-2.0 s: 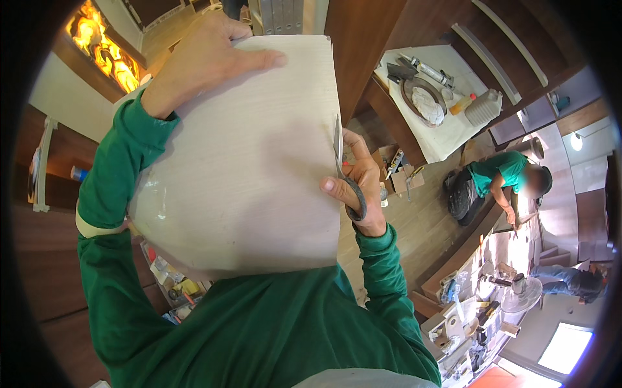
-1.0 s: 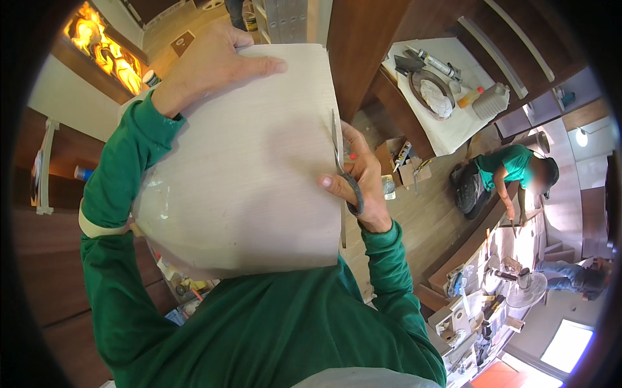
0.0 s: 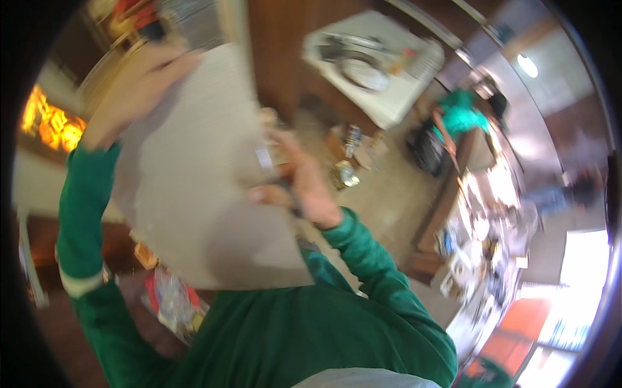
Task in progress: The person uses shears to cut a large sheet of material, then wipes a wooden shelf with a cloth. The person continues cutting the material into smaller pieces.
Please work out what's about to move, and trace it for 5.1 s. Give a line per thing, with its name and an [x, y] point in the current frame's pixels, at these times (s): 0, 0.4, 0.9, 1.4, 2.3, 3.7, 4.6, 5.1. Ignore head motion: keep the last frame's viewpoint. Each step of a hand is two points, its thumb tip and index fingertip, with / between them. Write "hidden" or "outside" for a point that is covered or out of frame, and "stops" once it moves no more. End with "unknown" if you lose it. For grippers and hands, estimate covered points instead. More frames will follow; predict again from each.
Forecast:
large beige laminate sheet: [199, 179] [214, 187] [227, 188] [248, 168] [232, 169] [218, 161] [209, 159] [202, 166]
metal shears with dark handles: [277, 179] [291, 169] [304, 169] [327, 169] [313, 152] [305, 148] [299, 136] [292, 143]
left hand: [191, 62]/[174, 73] [200, 41]/[180, 61] [227, 40]/[191, 56] [262, 50]/[231, 58] [261, 52]/[225, 67] [258, 51]/[235, 58] [253, 48]/[231, 52] [242, 54]/[222, 60]
right hand: [253, 197]/[263, 133] [270, 194]/[288, 117] [284, 190]/[296, 124] [299, 183]/[313, 113] [288, 163]/[299, 110] [275, 157]/[294, 102] [266, 151]/[295, 85] [257, 150]/[281, 102]

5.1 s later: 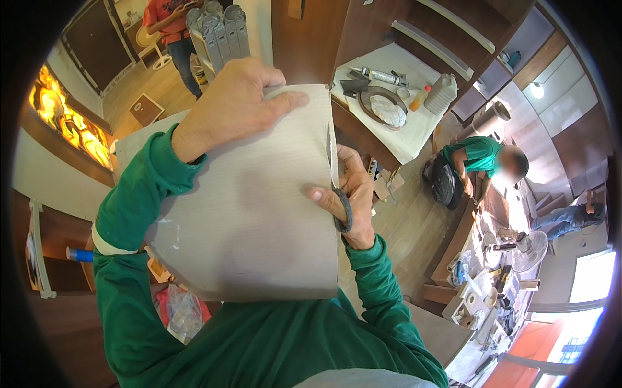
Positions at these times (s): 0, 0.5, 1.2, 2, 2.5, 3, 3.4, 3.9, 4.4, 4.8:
large beige laminate sheet: [253, 201] [272, 214] [279, 210] [253, 205] [263, 202] [281, 216] [295, 213] [300, 214] [299, 213] [307, 196]
metal shears with dark handles: [336, 186] [339, 181] [345, 175] [343, 176] [343, 183] [339, 170] [359, 163] [358, 164] [359, 163] [379, 164]
left hand: [296, 99]/[274, 102] [304, 90]/[266, 93] [314, 89]/[284, 91] [307, 101]/[286, 98] [305, 102]/[280, 98] [312, 96]/[280, 104] [330, 94]/[302, 101] [341, 100]/[309, 105] [339, 105]/[309, 107] [359, 111]/[331, 106]
right hand: [306, 191]/[326, 146] [313, 197]/[341, 129] [324, 189]/[345, 129] [315, 185]/[338, 127] [310, 186]/[333, 134] [319, 181]/[333, 133] [338, 172]/[358, 115] [343, 171]/[354, 124] [345, 171]/[350, 127] [360, 163]/[368, 123]

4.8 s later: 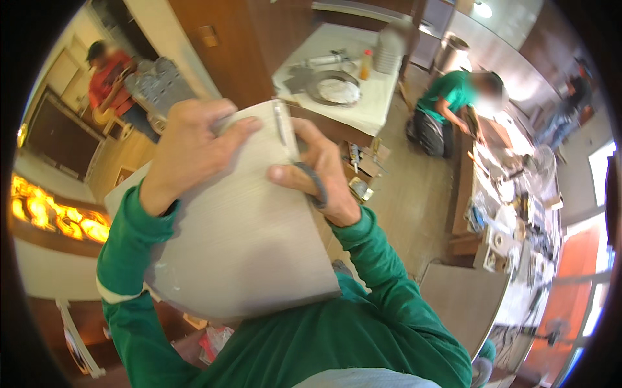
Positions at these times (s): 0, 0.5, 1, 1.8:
large beige laminate sheet: [238, 221] [232, 226] [227, 237] [239, 249]
metal shears with dark handles: [295, 161] [295, 156] [283, 162] [286, 167]
left hand: [250, 123]/[228, 130] [252, 127]/[235, 131] [240, 134]/[226, 137] [249, 150]/[233, 152]
right hand: [266, 173]/[274, 125] [264, 165]/[275, 118] [254, 173]/[261, 135] [261, 181]/[264, 136]

